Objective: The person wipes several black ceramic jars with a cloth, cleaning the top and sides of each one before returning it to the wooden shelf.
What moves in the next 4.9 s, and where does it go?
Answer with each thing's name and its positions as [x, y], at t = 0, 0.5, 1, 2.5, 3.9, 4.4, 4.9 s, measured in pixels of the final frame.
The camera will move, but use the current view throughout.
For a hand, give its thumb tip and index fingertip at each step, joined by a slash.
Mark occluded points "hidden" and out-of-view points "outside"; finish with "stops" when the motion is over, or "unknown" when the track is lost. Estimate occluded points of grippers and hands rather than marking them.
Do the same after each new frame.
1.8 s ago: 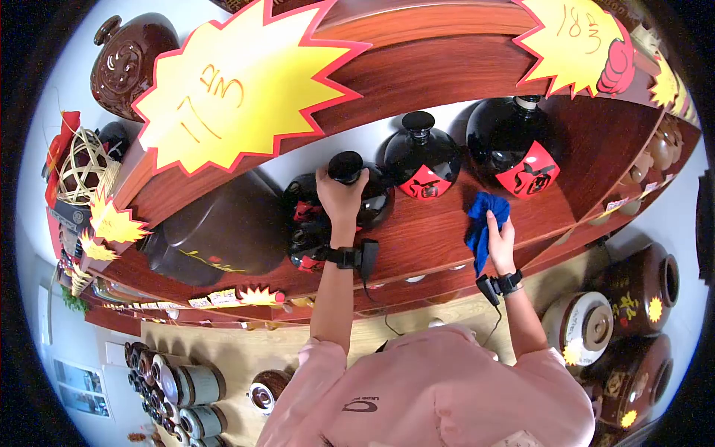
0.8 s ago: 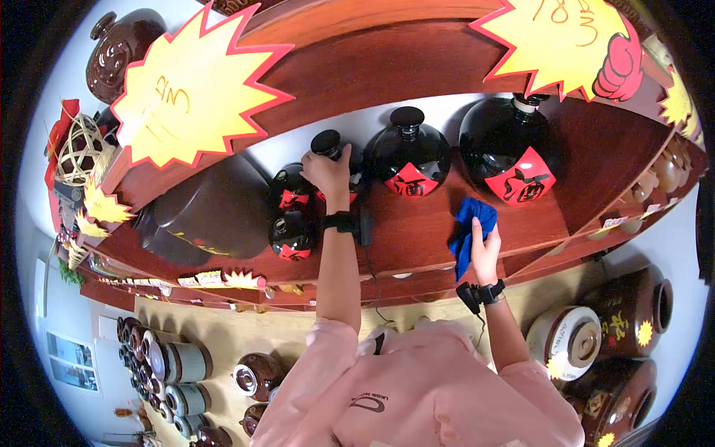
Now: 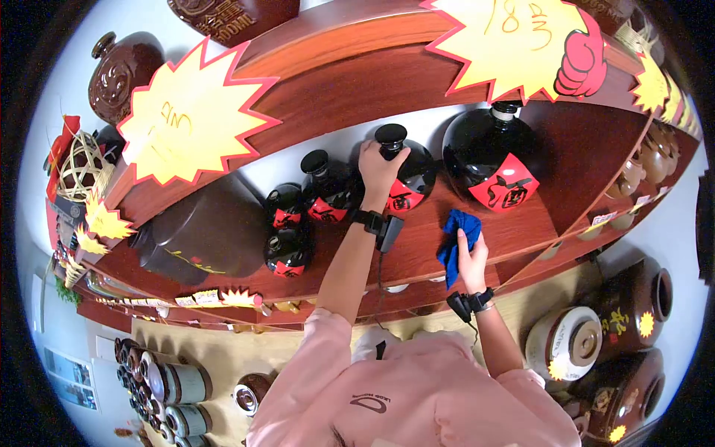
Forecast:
medium black ceramic jar with red label: [401, 174] [403, 178] [408, 203] [395, 240] [381, 247] [385, 250] [379, 255]
blue cloth: [458, 240] [458, 242] [459, 240] [423, 177] [384, 217] [398, 213] [382, 222]
left hand: [408, 148]/[391, 140] [410, 157]/[396, 147] [410, 182]/[392, 170] [402, 228]/[384, 203] [384, 240]/[381, 192] [392, 226]/[390, 179] [379, 225]/[377, 205]
right hand: [461, 231]/[461, 224] [463, 228]/[463, 221] [464, 227]/[464, 221] [410, 183]/[420, 161] [386, 247]/[389, 223] [412, 218]/[413, 207] [390, 228]/[394, 210]

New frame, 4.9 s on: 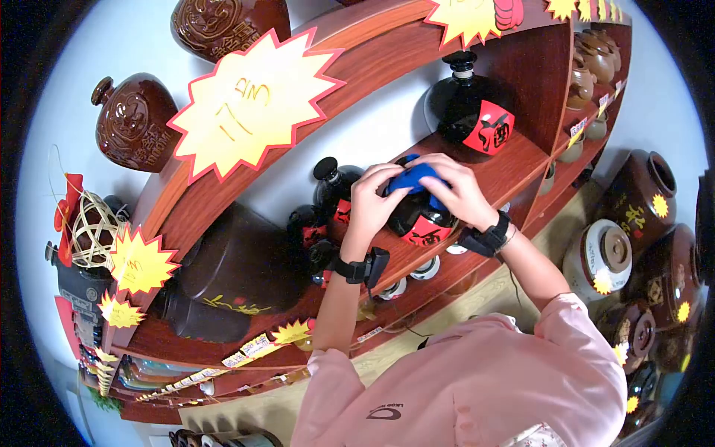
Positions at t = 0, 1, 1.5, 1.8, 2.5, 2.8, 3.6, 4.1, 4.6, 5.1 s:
blue cloth: [414, 177] [443, 240] [441, 193] [460, 206] [442, 181] [461, 206] [461, 200] [444, 194] [436, 185] [457, 198]
left hand: [410, 186]/[403, 169] [426, 165]/[423, 163] [426, 165]/[425, 159] [427, 164]/[426, 159] [425, 165]/[425, 155] [429, 166]/[413, 148] [427, 182]/[412, 172] [425, 216]/[402, 195] [430, 226]/[411, 208] [429, 229]/[415, 221]
right hand: [424, 177]/[420, 165] [445, 252]/[418, 251] [432, 209]/[427, 182] [464, 180]/[449, 177] [436, 187]/[433, 162] [462, 182]/[450, 178] [460, 184]/[449, 183] [445, 216]/[439, 191] [436, 188]/[423, 176] [455, 188]/[439, 188]

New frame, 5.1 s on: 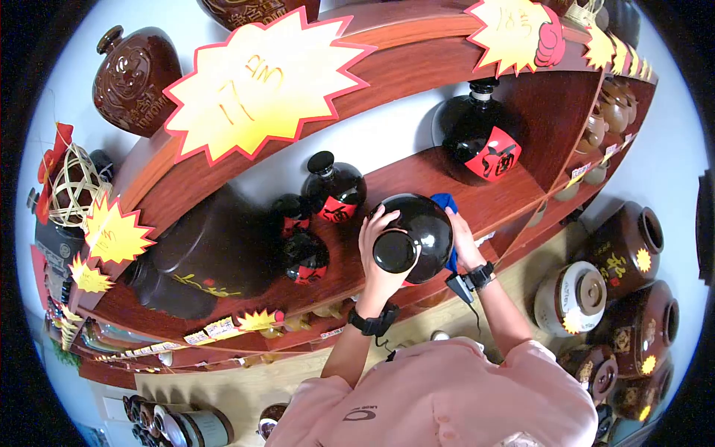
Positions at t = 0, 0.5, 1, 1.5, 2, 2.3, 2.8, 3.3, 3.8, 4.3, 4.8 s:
medium black ceramic jar with red label: [410, 238] [413, 231] [423, 221] [424, 219] [415, 219] [413, 220] [413, 228] [405, 235] [419, 240] [427, 238] [429, 230]
blue cloth: [448, 218] [428, 193] [451, 209] [449, 201] [438, 212] [430, 208] [444, 201] [438, 208] [415, 205] [448, 199] [462, 203]
left hand: [416, 247]/[404, 236] [427, 228]/[405, 185] [431, 205]/[419, 175] [431, 200]/[406, 183] [421, 202]/[407, 185] [415, 203]/[403, 183] [417, 232]/[392, 207] [413, 241]/[387, 217] [429, 254]/[411, 226] [434, 254]/[422, 226] [432, 233]/[421, 201]
right hand: [448, 209]/[432, 205] [430, 213]/[421, 187] [451, 213]/[441, 184] [447, 208]/[447, 185] [432, 222]/[440, 199] [427, 202]/[423, 184] [446, 197]/[426, 196] [435, 225]/[437, 204] [417, 220]/[406, 197] [447, 192]/[425, 203] [464, 204]/[448, 196]

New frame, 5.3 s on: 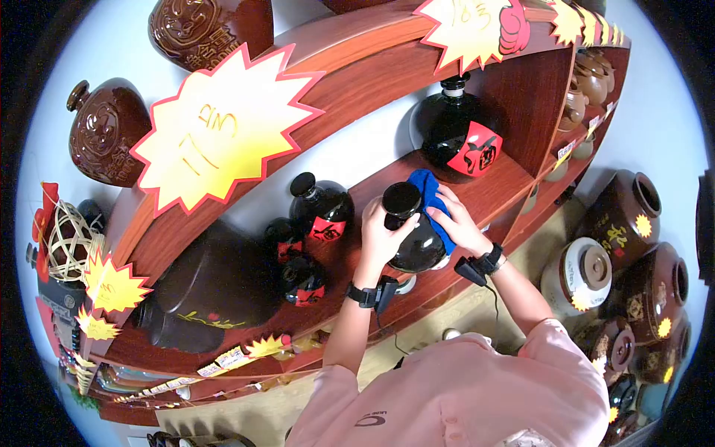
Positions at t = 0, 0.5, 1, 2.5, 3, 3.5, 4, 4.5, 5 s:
medium black ceramic jar with red label: [411, 229] [413, 228] [412, 224] [403, 230] [410, 229] [404, 235] [406, 246] stops
blue cloth: [431, 201] [445, 202] [448, 216] [439, 212] [442, 209] [433, 210] [407, 204] [442, 207] [407, 216]
left hand: [415, 216]/[403, 198] [416, 213]/[396, 204] [443, 240]/[390, 205] [423, 214]/[384, 206] [413, 214]/[392, 205] [414, 238]/[390, 223] [420, 254]/[401, 244] [421, 268]/[402, 255] [428, 266]/[414, 250]
right hand: [428, 213]/[426, 197] [446, 201]/[434, 195] [450, 207]/[430, 204] [440, 204]/[421, 206] [443, 208]/[426, 207] [427, 230]/[426, 207] [408, 220]/[399, 204] [439, 199]/[421, 207] [417, 241]/[408, 223]

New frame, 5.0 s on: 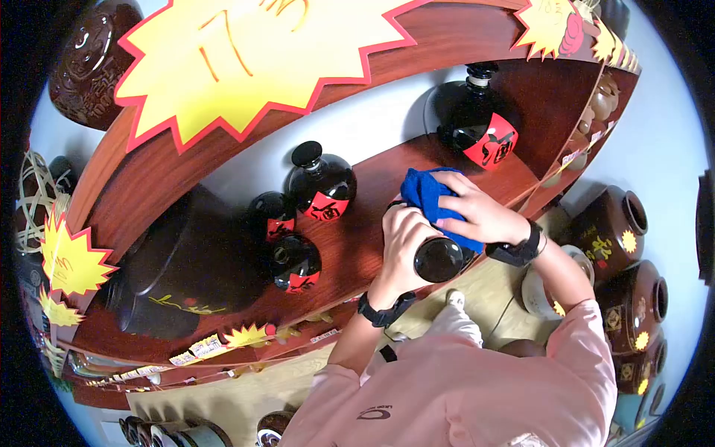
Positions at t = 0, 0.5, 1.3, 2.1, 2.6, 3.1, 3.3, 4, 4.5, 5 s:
medium black ceramic jar with red label: [432, 232] [434, 229] [422, 221] [425, 220] [430, 223] [430, 223] [429, 223] [428, 223] [434, 229] [435, 241]
blue cloth: [431, 199] [452, 187] [469, 217] [451, 201] [447, 178] [473, 200] [464, 201] [461, 195] [459, 205] [451, 189]
left hand: [450, 256]/[439, 237] [447, 259]/[436, 239] [431, 220]/[391, 209] [431, 215]/[407, 197] [431, 222]/[410, 203] [425, 220]/[407, 197] [431, 221]/[412, 199] [431, 206]/[413, 181] [437, 208]/[421, 189] [415, 229]/[401, 212]
right hand: [440, 228]/[431, 207] [453, 183]/[429, 187] [475, 206]/[452, 198] [445, 233]/[449, 215] [448, 184]/[429, 169] [475, 201]/[460, 190] [455, 227]/[458, 203] [451, 206]/[456, 194] [450, 229]/[456, 211] [454, 191]/[432, 192]

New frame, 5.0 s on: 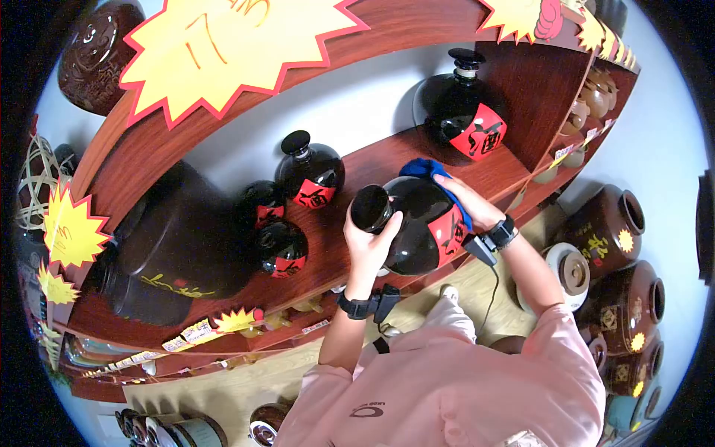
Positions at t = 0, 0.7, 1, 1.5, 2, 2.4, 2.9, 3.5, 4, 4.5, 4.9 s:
medium black ceramic jar with red label: [416, 225] [402, 210] [404, 206] [404, 203] [407, 217] [409, 215] [403, 213] [419, 215] [413, 215] [410, 198] [409, 196]
blue cloth: [433, 175] [442, 179] [447, 177] [449, 181] [413, 183] [430, 168] [449, 184] [455, 177] [460, 199] [462, 185] [459, 181]
left hand: [396, 213]/[382, 196] [382, 200]/[363, 180] [382, 196]/[367, 177] [384, 185]/[373, 174] [401, 198]/[384, 180] [399, 200]/[381, 178] [395, 199]/[378, 176] [416, 205]/[398, 181] [395, 198]/[382, 185] [399, 186]/[373, 170] [393, 183]/[380, 171]
right hand: [435, 177]/[415, 179] [442, 174]/[417, 175] [448, 174]/[426, 171] [451, 181]/[437, 173] [416, 209]/[419, 189] [427, 163]/[408, 173] [445, 199]/[441, 174] [460, 180]/[441, 175] [463, 192]/[444, 184] [461, 186]/[452, 173] [461, 187]/[454, 171]

